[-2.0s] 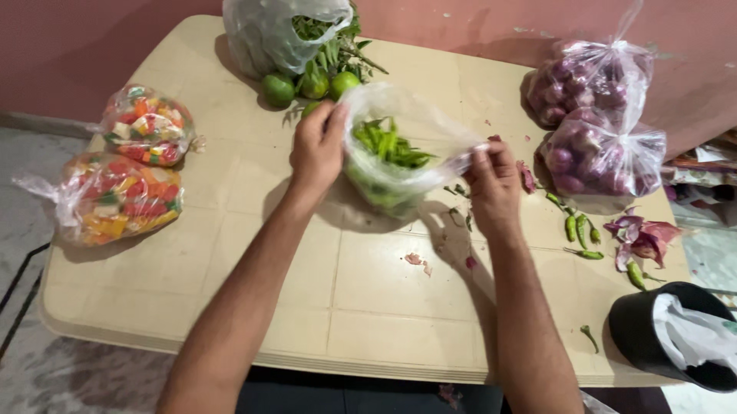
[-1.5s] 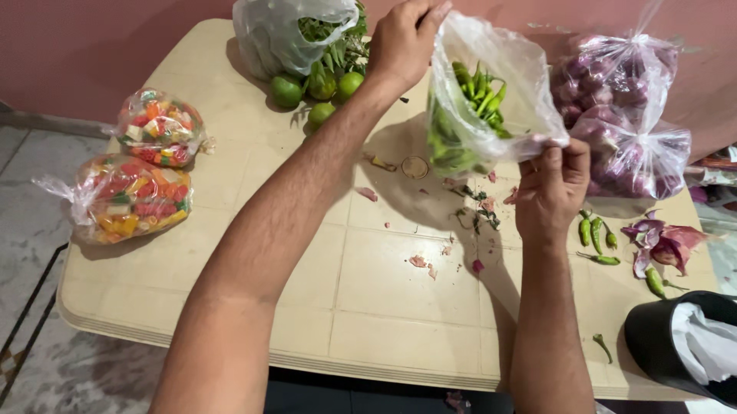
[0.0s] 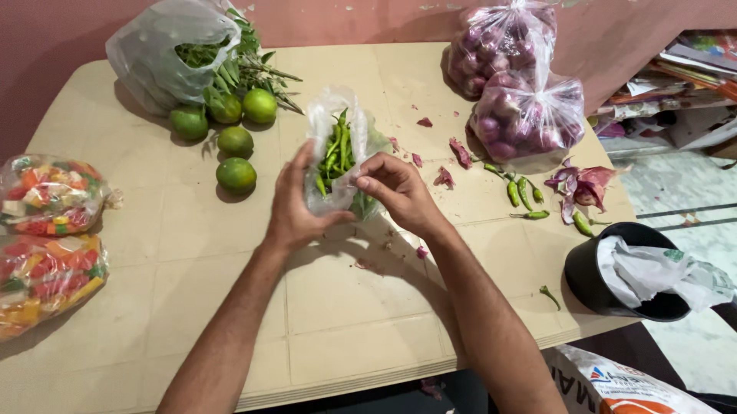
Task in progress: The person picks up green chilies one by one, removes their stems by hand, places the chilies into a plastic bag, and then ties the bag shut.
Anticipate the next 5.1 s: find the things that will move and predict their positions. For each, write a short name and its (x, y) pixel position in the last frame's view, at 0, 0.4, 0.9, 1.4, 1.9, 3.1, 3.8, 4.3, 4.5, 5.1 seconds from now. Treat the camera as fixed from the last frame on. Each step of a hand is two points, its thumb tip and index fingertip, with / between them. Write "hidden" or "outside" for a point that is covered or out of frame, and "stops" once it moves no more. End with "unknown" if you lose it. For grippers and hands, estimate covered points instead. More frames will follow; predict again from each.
clear plastic bag of green chilies: (342, 159) (362, 164) (252, 178) (165, 200) (221, 249) (263, 257) (258, 237) (329, 198) stops
onion peel and chili stem scraps: (409, 201) (409, 201) (409, 201) (409, 201) (424, 175) (463, 164) (455, 184) (484, 168) stops
left hand: (350, 214)/(309, 144) (328, 160)/(333, 149) (191, 144)/(209, 117) (90, 167)/(88, 136) (178, 242)/(174, 216) (240, 250)/(231, 246) (269, 203)/(263, 192) (404, 214)/(383, 172) (387, 245)/(365, 203) (447, 400)/(452, 373)
right hand: (362, 182)/(360, 179) (405, 144)/(398, 149) (378, 167)/(381, 166) (216, 280)/(216, 240) (387, 202)/(390, 195) (409, 133)/(424, 112) (374, 209)/(393, 169) (432, 183)/(448, 162) (430, 186)/(446, 168) (429, 185)/(443, 174)

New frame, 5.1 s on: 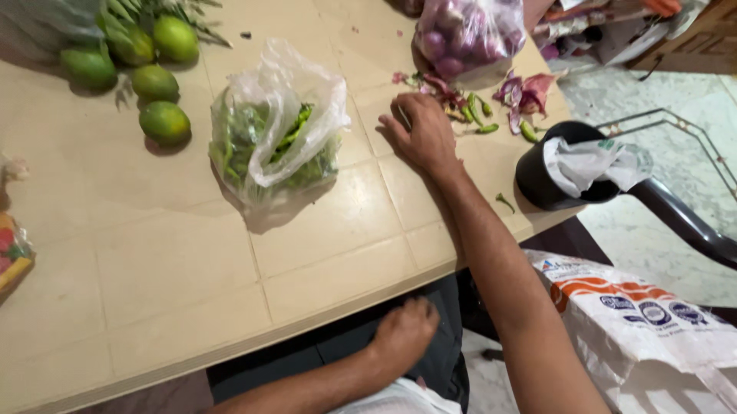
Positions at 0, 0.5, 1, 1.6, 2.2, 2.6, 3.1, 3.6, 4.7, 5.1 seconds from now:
clear plastic bag of green chilies: (279, 140) (279, 140) (279, 140) (279, 140) (248, 165) (268, 139) (284, 157) (247, 148) (195, 173) (262, 202)
onion peel and chili stem scraps: (438, 90) (438, 90) (459, 103) (438, 126) stops
left hand: (425, 330)/(427, 305) (438, 100)/(440, 81) (419, 188)/(417, 156) (235, 152)/(153, 115) (137, 115)/(136, 116) outside outside (107, 23)/outside outside (313, 134)/(314, 121)
right hand: (384, 120)/(398, 106) (398, 118)/(407, 105) (407, 114)/(413, 87) (386, 85)/(389, 63) (367, 58)/(353, 52) outside outside (368, 60)/(367, 26) (283, 40)/(271, 24) (306, 43)/(310, 31)

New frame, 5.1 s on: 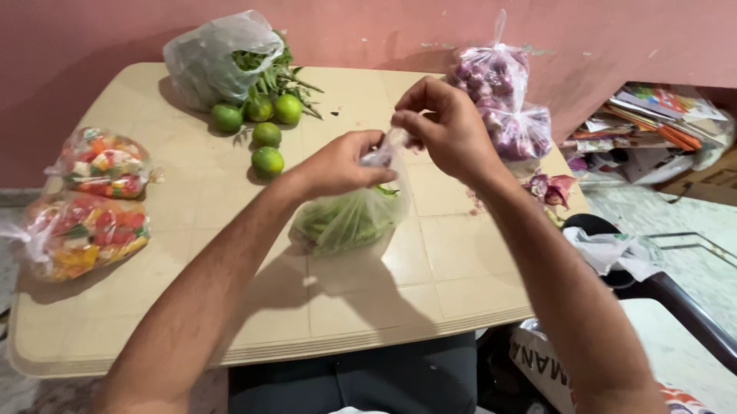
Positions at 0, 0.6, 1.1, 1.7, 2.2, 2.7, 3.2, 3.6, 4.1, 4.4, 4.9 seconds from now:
clear plastic bag of green chilies: (350, 213) (370, 215) (358, 220) (355, 223) (348, 216) (360, 214) (358, 211) (358, 221) (354, 225) (355, 229) (362, 234)
left hand: (393, 173)/(391, 167) (362, 173)/(353, 119) (360, 171)/(352, 178) (368, 164)/(371, 160) (374, 153)/(373, 155) (330, 183)/(323, 181) (376, 116)/(377, 135) (371, 174)/(372, 168) (363, 178)/(362, 174) (370, 178)/(356, 171) (373, 186)/(369, 181)
right hand: (400, 118)/(404, 112) (370, 159)/(363, 135) (376, 167)/(371, 151) (368, 187)/(376, 162) (426, 126)/(417, 139) (429, 166)/(428, 183) (383, 146)/(383, 165) (399, 86)/(394, 105) (370, 180)/(375, 164) (373, 182)/(382, 171) (380, 185)/(390, 181)

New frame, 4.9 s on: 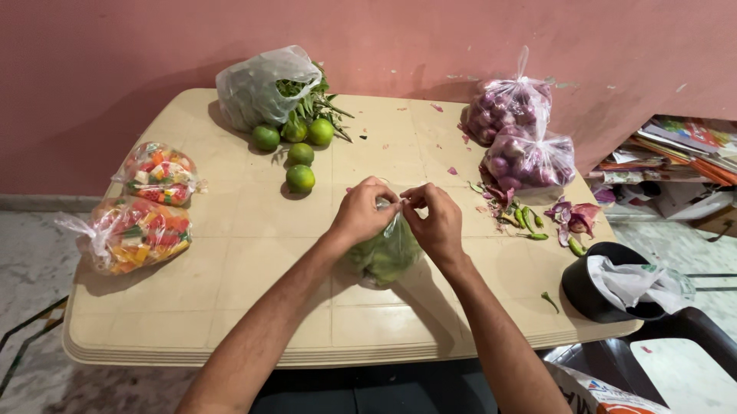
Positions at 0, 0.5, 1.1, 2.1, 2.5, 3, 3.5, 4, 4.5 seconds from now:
clear plastic bag of green chilies: (383, 247) (382, 246) (383, 249) (380, 240) (387, 242) (260, 212) (235, 220) stops
left hand: (396, 204)/(393, 199) (392, 200)/(398, 203) (398, 207)/(399, 204) (353, 217)/(337, 201) (373, 252)/(343, 219) (242, 215)/(205, 195) (332, 215)/(316, 185) (389, 213)/(391, 178) (390, 211)/(390, 179)
right hand: (403, 202)/(413, 199) (399, 212)/(401, 199) (409, 216)/(414, 209) (448, 211)/(447, 214) (403, 247)/(412, 221) (274, 219)/(280, 191) (371, 202)/(373, 186) (392, 188)/(404, 163) (391, 189)/(403, 166)

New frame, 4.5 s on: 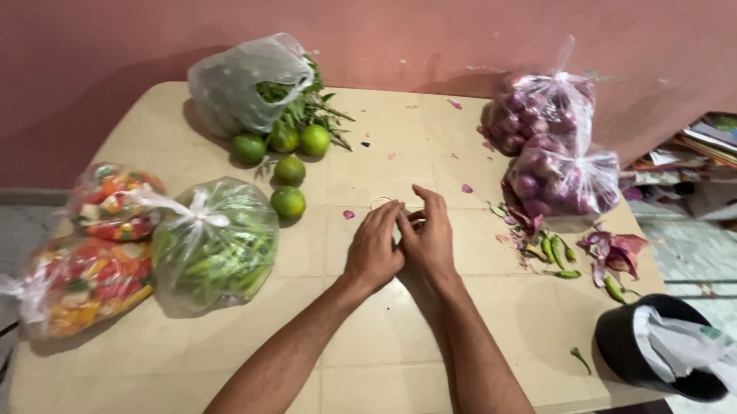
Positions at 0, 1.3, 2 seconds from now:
left hand: (399, 241)/(400, 204) (407, 229)/(407, 205) (612, 390)/(630, 388)
right hand: (401, 216)/(415, 188) (435, 237)/(447, 207) outside

